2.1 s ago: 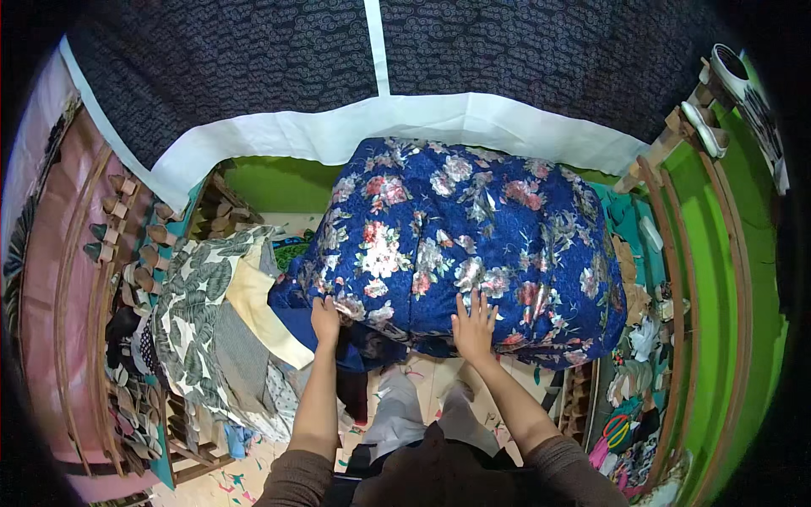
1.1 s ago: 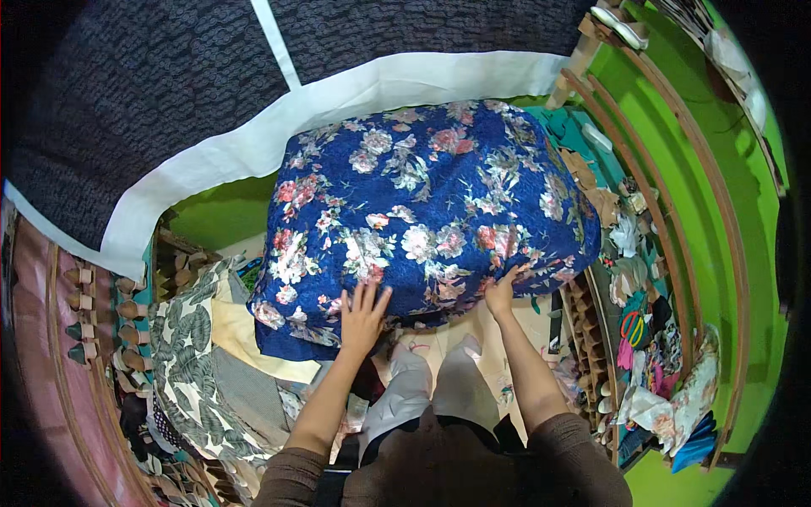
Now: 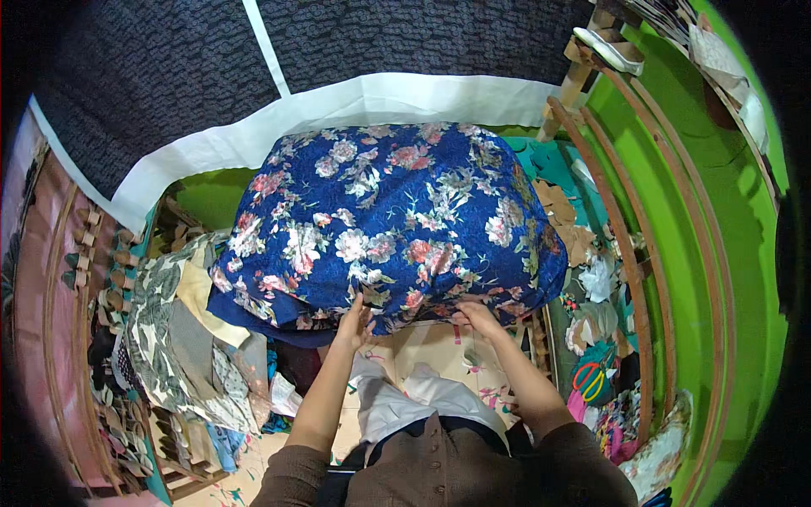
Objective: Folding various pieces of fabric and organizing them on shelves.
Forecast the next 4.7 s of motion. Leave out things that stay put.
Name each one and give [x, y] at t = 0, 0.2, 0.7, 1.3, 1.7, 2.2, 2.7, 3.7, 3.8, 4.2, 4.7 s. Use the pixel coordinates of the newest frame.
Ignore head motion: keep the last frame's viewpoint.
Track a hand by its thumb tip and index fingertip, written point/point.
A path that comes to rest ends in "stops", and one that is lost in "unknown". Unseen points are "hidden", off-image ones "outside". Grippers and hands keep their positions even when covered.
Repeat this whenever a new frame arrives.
blue floral fabric: [393, 228] [391, 228] [390, 228] [381, 223] [379, 225] [381, 233] [385, 316] [336, 485] [342, 490] [383, 451] [397, 344]
left hand: [358, 294]/[369, 302] [353, 278]/[363, 284] [351, 290]/[361, 285] [321, 256]/[341, 256] [318, 275]/[333, 270] [291, 276]/[301, 272] [238, 356]/[240, 338] [204, 489]/[201, 475] [205, 484]/[201, 472] [190, 419]/[191, 403] [223, 306]/[229, 297]
right hand: [460, 304]/[454, 307] [451, 309]/[446, 313] [460, 274]/[451, 287] [492, 240]/[475, 233] [484, 260]/[468, 258] [515, 272]/[500, 262] [581, 299]/[563, 289] [510, 414]/[495, 410] [542, 408]/[526, 401] [617, 350]/[603, 338] [593, 248]/[579, 246]

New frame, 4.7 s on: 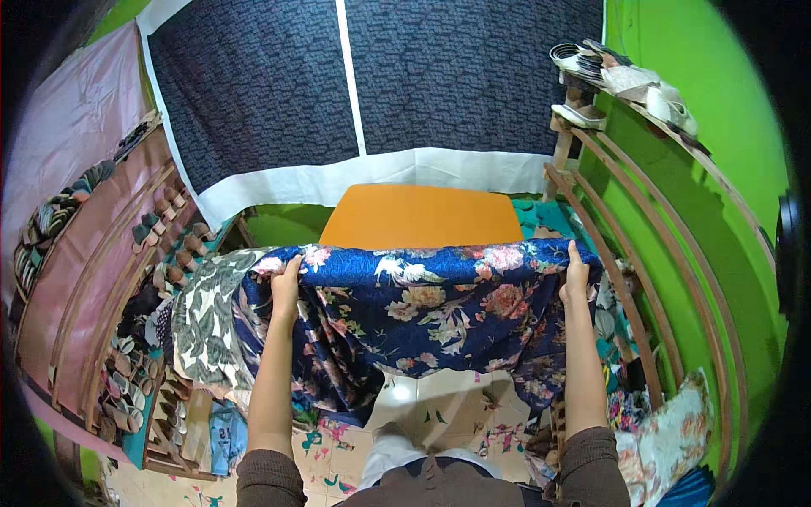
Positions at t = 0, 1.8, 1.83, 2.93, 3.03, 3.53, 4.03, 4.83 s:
blue floral fabric: [424, 304] [418, 250] [412, 249] [399, 233] [402, 235] [397, 232] [408, 234] [411, 225]
left hand: [298, 256]/[302, 257] [396, 256]/[387, 244] [398, 260]/[389, 247] [290, 255]/[289, 259] [294, 252]/[293, 256] [316, 231]/[310, 225] [382, 264]/[371, 251] [357, 236]/[361, 235]
right hand: [572, 240]/[563, 245] [456, 238]/[467, 226] [447, 244]/[457, 231] [336, 269]/[340, 246] [349, 270]/[362, 258] [385, 236]/[388, 237] [346, 211]/[343, 204] [401, 184]/[398, 179]

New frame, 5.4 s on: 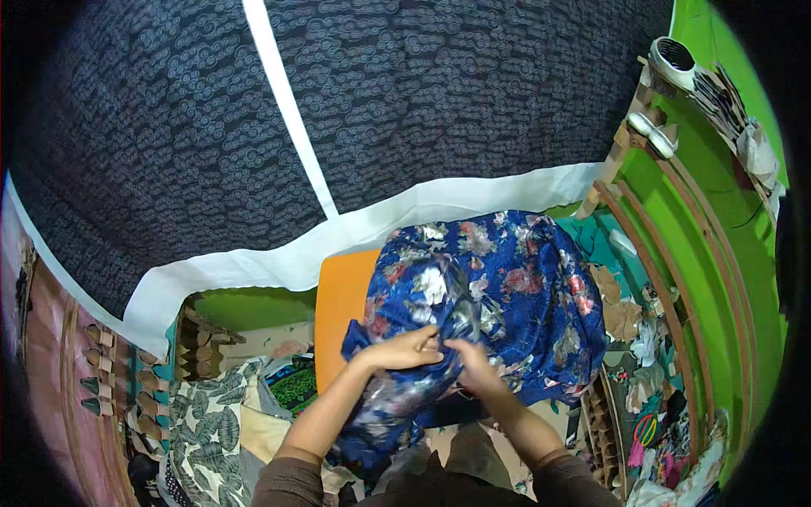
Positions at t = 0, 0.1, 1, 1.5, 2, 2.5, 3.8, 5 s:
blue floral fabric: [475, 317] [486, 312] [487, 315] [464, 324] [447, 332] [450, 327] [464, 331] [468, 328]
left hand: [439, 353]/[437, 340] [447, 340]/[454, 312] [424, 342]/[395, 334] [340, 326]/[317, 319] [412, 382]/[391, 358] [478, 392]/[479, 365] [560, 366]/[551, 340] [458, 432]/[461, 415]
right hand: [454, 336]/[448, 332] [492, 309]/[488, 300] [549, 306]/[545, 293] [562, 269]/[551, 265] [571, 292]/[587, 282] [512, 308]/[510, 306] [521, 242]/[523, 218] [499, 374]/[511, 368]

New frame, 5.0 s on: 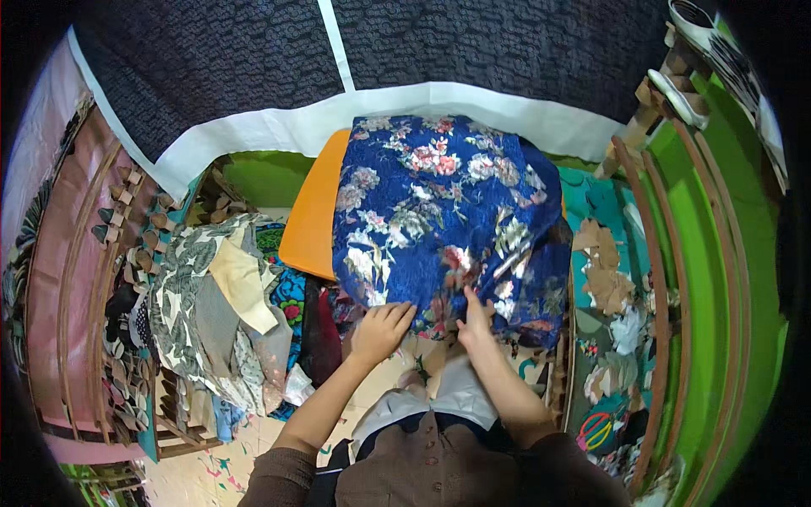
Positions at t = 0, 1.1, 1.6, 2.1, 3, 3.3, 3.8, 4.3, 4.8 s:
blue floral fabric: [446, 222] [450, 221] [443, 227] [445, 226] [445, 226] [452, 218] [456, 197] [442, 212] [449, 200]
left hand: [403, 322]/[411, 303] [366, 298]/[347, 290] [346, 311]/[352, 307] [349, 315]/[363, 316] [361, 278]/[402, 279] [342, 260]/[395, 278] [350, 224]/[370, 237] [420, 235]/[403, 218] [384, 206]/[367, 203]
right hand: [466, 284]/[483, 290] [458, 326]/[456, 324] [439, 330]/[423, 340] [433, 333]/[426, 343] [437, 329]/[413, 326] [459, 315]/[459, 312] [586, 199]/[592, 186] [485, 195]/[494, 171] [516, 176]/[516, 169]

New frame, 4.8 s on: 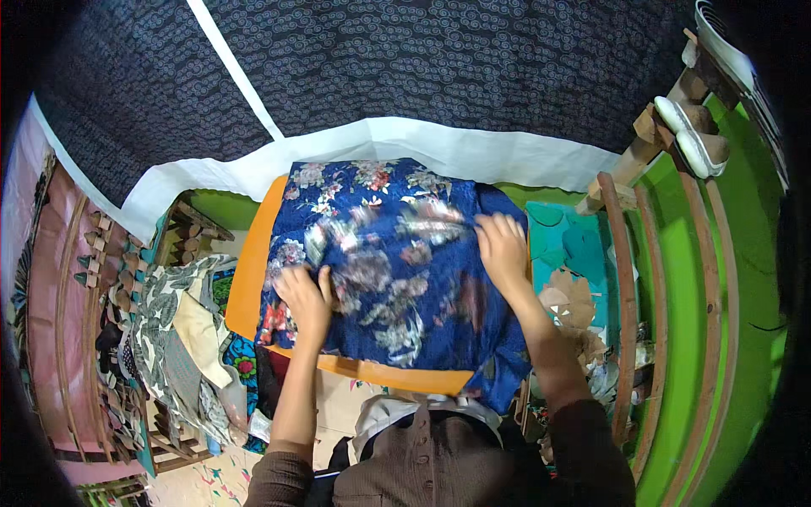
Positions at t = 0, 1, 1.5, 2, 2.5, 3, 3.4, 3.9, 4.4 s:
left hand: [327, 270]/[309, 267] [452, 349]/[461, 323] [445, 329]/[449, 306] [470, 347]/[480, 316] [476, 350]/[471, 308] [441, 331]/[430, 307] [410, 271]/[389, 252] [337, 281]/[317, 250] [469, 290]/[468, 256]
right hand: [479, 234]/[480, 225] [453, 381]/[478, 342] [521, 310]/[520, 305] [476, 336]/[492, 295] [530, 314]/[512, 307] [410, 275]/[404, 239] [475, 269]/[490, 250] [393, 303]/[390, 278] [513, 260]/[529, 263]

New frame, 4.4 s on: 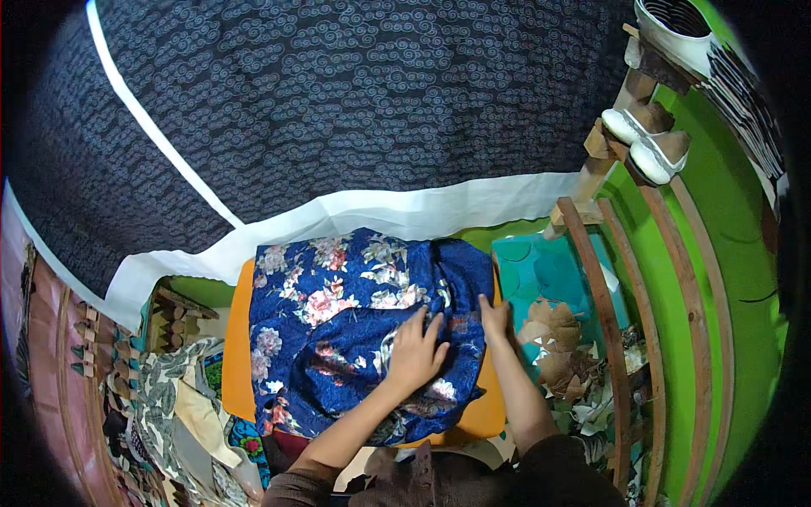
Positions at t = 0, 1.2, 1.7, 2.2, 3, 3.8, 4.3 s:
blue floral fabric: [367, 332] [357, 339] [360, 338] [366, 332] [378, 384] [385, 371] [378, 377]
left hand: [445, 345]/[437, 314] [369, 390]/[364, 364] [344, 408]/[332, 382] [311, 416]/[318, 395] [300, 434]/[300, 418] [322, 334]/[324, 317] [337, 360]/[319, 335]
right hand: [485, 298]/[503, 296] [399, 377]/[397, 350] [406, 407]/[400, 384] [452, 430]/[426, 406] [477, 418]/[476, 399] [443, 324]/[446, 304] [400, 352]/[407, 326]

